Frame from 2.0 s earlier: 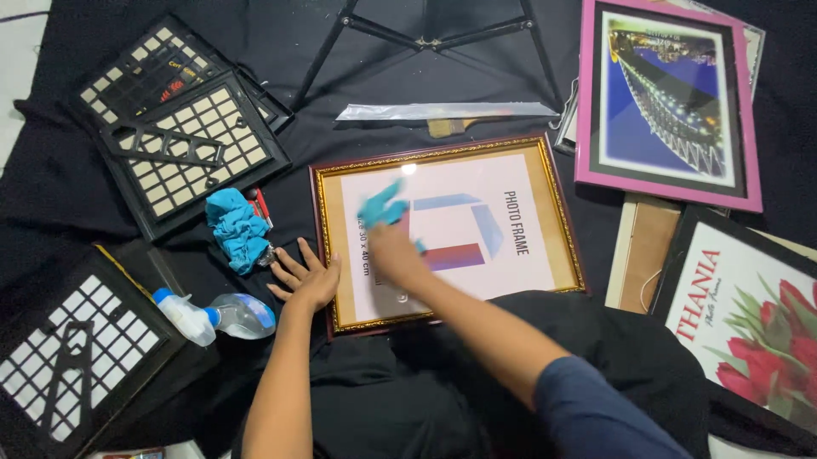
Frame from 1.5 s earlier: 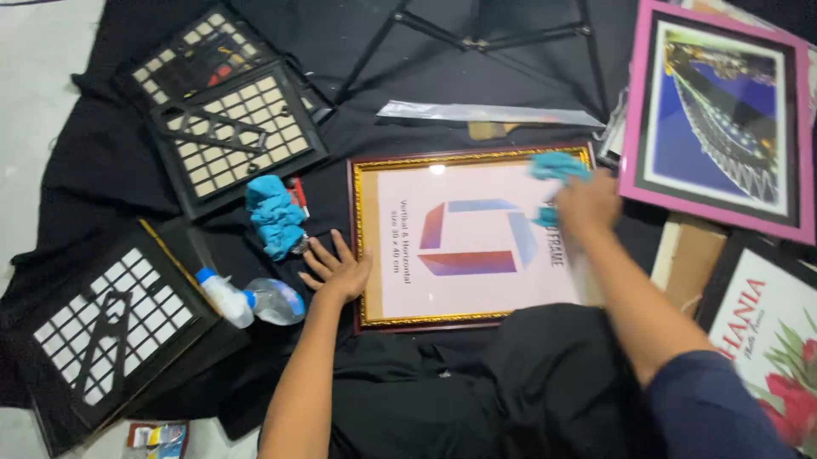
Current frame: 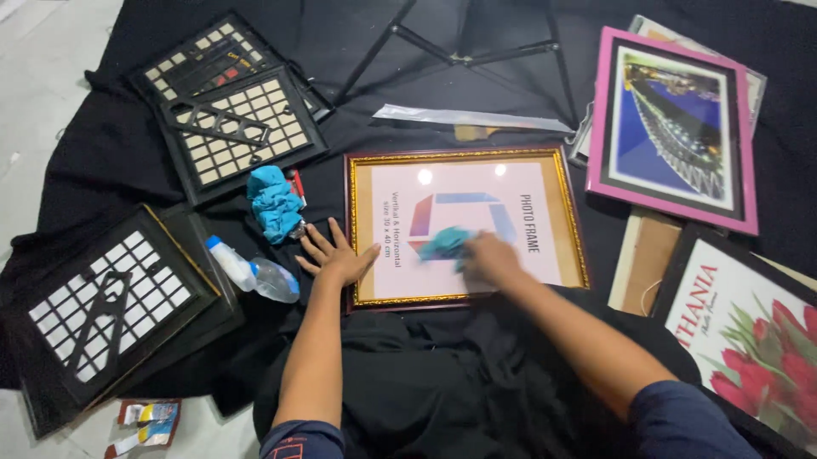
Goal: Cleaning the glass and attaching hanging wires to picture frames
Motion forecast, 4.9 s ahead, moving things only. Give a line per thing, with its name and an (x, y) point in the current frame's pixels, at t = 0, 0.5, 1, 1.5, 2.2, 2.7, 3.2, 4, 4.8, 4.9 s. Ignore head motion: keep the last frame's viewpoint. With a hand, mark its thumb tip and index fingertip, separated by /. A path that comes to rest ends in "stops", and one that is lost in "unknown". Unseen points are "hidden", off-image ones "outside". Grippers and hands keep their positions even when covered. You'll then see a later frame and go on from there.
gold and maroon picture frame: (465, 227) (465, 227) (465, 227) (465, 227) (465, 227) (465, 227) (465, 227) (465, 227) (423, 227) (417, 227)
teal cleaning cloth: (447, 245) (501, 202) (363, 152) (445, 165) (546, 186) (544, 267) (523, 279) (514, 267) (451, 276) (447, 277)
left hand: (376, 245)/(330, 221) (380, 249)/(331, 220) (377, 247)/(329, 214) (377, 250)/(327, 221) (372, 247)/(321, 220) (397, 254)/(362, 224) (533, 341)/(507, 356) (555, 424)/(519, 399) (329, 269)/(299, 245) (329, 262)/(290, 234)
right hand: (468, 264)/(468, 252) (485, 210)/(487, 207) (361, 152)/(368, 156) (466, 155)/(469, 155) (556, 204)/(557, 204) (560, 286)/(563, 293) (535, 290)/(538, 293) (527, 283)/(533, 276) (448, 319)/(446, 307) (460, 313)/(442, 301)

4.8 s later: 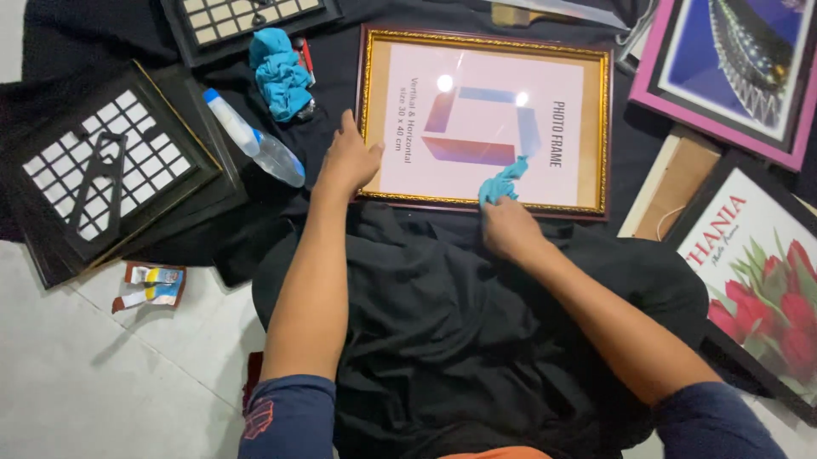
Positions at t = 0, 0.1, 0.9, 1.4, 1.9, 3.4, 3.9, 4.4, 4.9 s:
gold and maroon picture frame: (485, 122) (480, 121) (488, 111) (485, 113) (478, 119) (496, 120) (498, 121) (508, 122) (509, 126)
teal cleaning cloth: (503, 184) (500, 182) (450, 186) (493, 200) (570, 212) (479, 189) (466, 222) (404, 110) (434, 105)
left hand: (379, 147)/(349, 115) (381, 139)/(342, 99) (383, 138)/(357, 122) (382, 147)/(358, 133) (386, 147)/(359, 136) (384, 113)/(363, 116) (388, 110)/(364, 109) (392, 107)/(372, 104) (399, 136)/(382, 116)
right hand: (490, 227)/(489, 215) (506, 222)/(488, 208) (395, 212)/(384, 200) (515, 226)/(513, 207) (572, 232)/(580, 222) (397, 202)/(379, 196) (401, 202)/(396, 193) (396, 82)/(404, 63) (449, 107)/(444, 75)

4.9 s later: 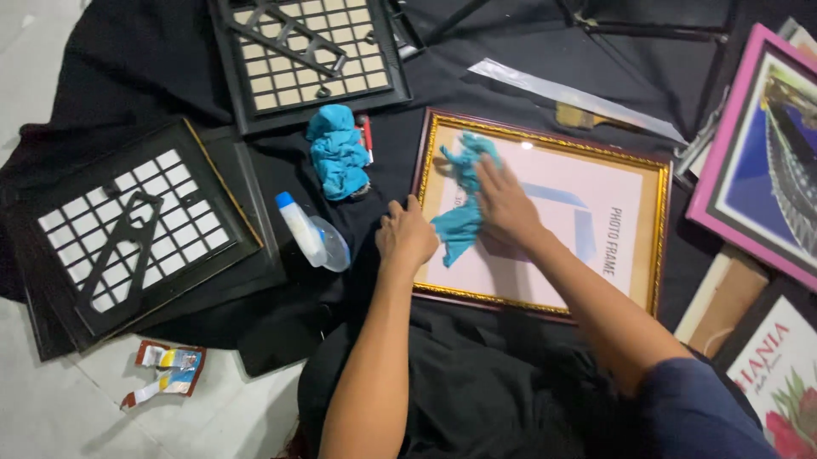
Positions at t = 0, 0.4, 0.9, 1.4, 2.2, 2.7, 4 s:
gold and maroon picture frame: (539, 219) (538, 217) (534, 218) (536, 219) (531, 231) (516, 228) (506, 213)
teal cleaning cloth: (465, 194) (613, 244) (443, 232) (631, 219) (608, 170) (585, 256) (507, 339)
left hand: (429, 227)/(408, 200) (428, 227)/(407, 197) (417, 239)/(405, 199) (414, 240)/(406, 200) (406, 237)/(401, 207) (410, 243)/(386, 206) (392, 227)/(361, 200)
right hand: (480, 197)/(478, 166) (618, 266)/(636, 236) (449, 292)/(434, 247) (590, 223)/(616, 218) (586, 199)/(607, 181) (569, 295)/(569, 289) (603, 259)/(610, 257)

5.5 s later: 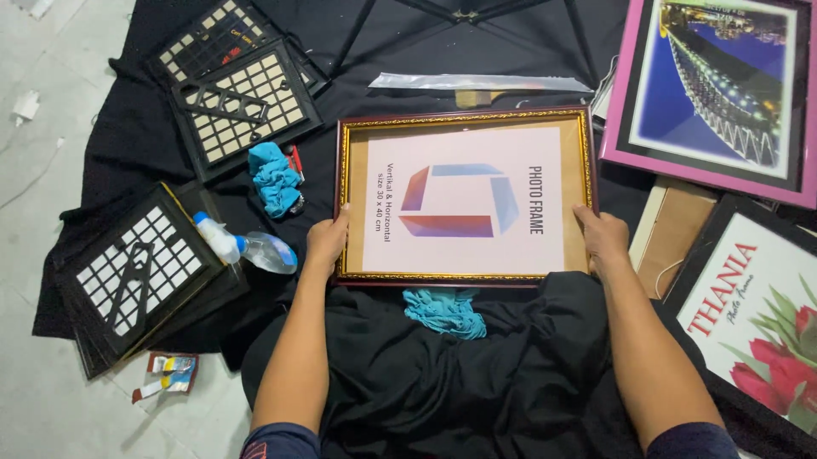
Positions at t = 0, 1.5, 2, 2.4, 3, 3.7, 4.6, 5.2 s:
gold and maroon picture frame: (466, 199) (447, 176) (458, 182) (493, 167) (480, 219) (453, 230) (450, 211) (436, 217)
left hand: (350, 208)/(349, 231) (261, 197)/(291, 220) (307, 206)/(313, 212) (334, 215)/(334, 193) (265, 199)/(304, 214) (307, 225)/(317, 215) (340, 237)/(327, 236) (333, 253)/(316, 256)
right hand: (578, 208)/(584, 218) (602, 198)/(614, 194) (609, 202)/(609, 194) (637, 192)/(642, 177) (674, 178)/(635, 166) (589, 218)/(573, 191) (559, 246)/(573, 225) (550, 257)/(568, 227)

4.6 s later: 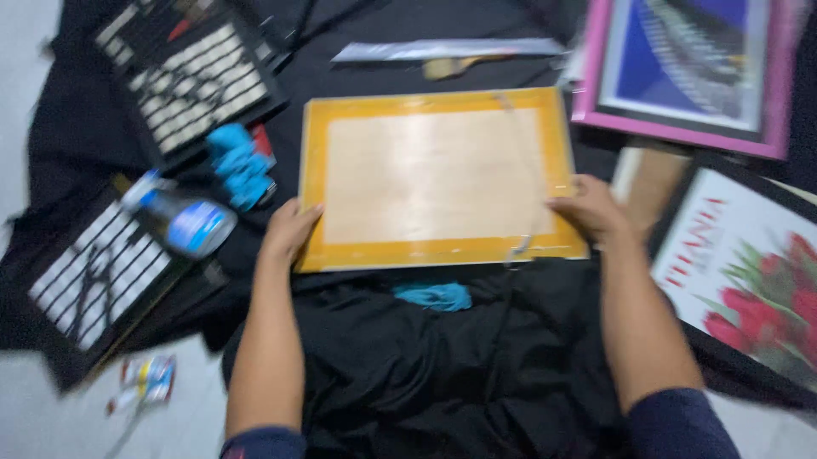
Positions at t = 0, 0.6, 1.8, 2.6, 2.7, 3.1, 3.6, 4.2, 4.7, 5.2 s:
gold and maroon picture frame: (438, 179) (425, 186) (528, 141) outside outside outside outside outside outside (806, 279)
left hand: (327, 210)/(315, 211) (321, 227)/(304, 232) (332, 193)/(332, 191) (776, 224)/(723, 214) (772, 244)/(719, 237) (749, 248)/(694, 240) (755, 260)/(704, 246) (747, 256)/(687, 261) (721, 269)/(655, 271) (689, 266)/(653, 264)
right hand: (548, 208)/(562, 188) (540, 221)/(558, 190) (711, 229)/(713, 233) outside outside outside outside outside outside outside

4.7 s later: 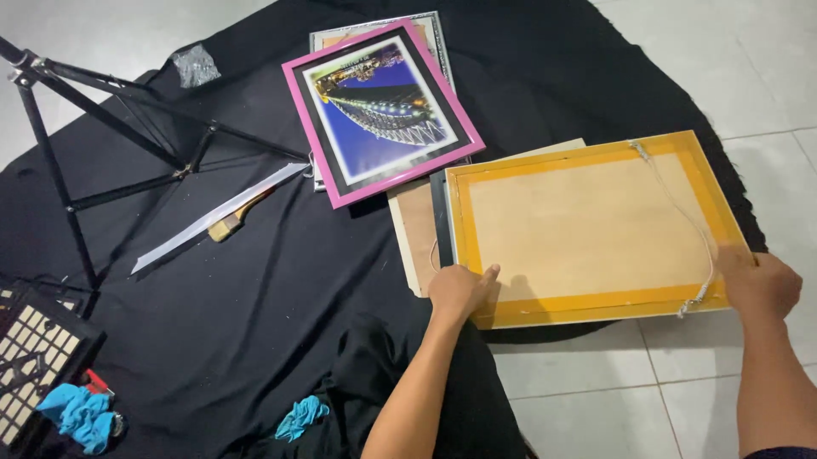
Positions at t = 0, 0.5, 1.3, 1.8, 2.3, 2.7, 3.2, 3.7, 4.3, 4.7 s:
gold and maroon picture frame: (590, 229) (578, 228) (575, 213) stops
pink frame with bridge picture: (380, 110) (380, 110) (380, 110) (381, 82) (386, 77) (372, 96) (270, 234) (262, 325) (57, 444) outside
left hand: (493, 267)/(462, 293) (486, 273)/(464, 285) (475, 238)/(444, 227) (344, 168)/(330, 177) (337, 135)/(349, 163) (328, 172)/(334, 201) (270, 322)/(292, 336) (273, 341)/(296, 365) outside/(236, 353) outside/(188, 418)
right hand: (727, 247)/(744, 272) (703, 239)/(725, 253) (531, 153)/(545, 143) (483, 102)/(506, 96) (472, 78)/(502, 93) (494, 117)/(513, 125) (462, 283)/(453, 274) (441, 301)/(440, 284) (295, 367)/(303, 359) (182, 403)/(202, 379)

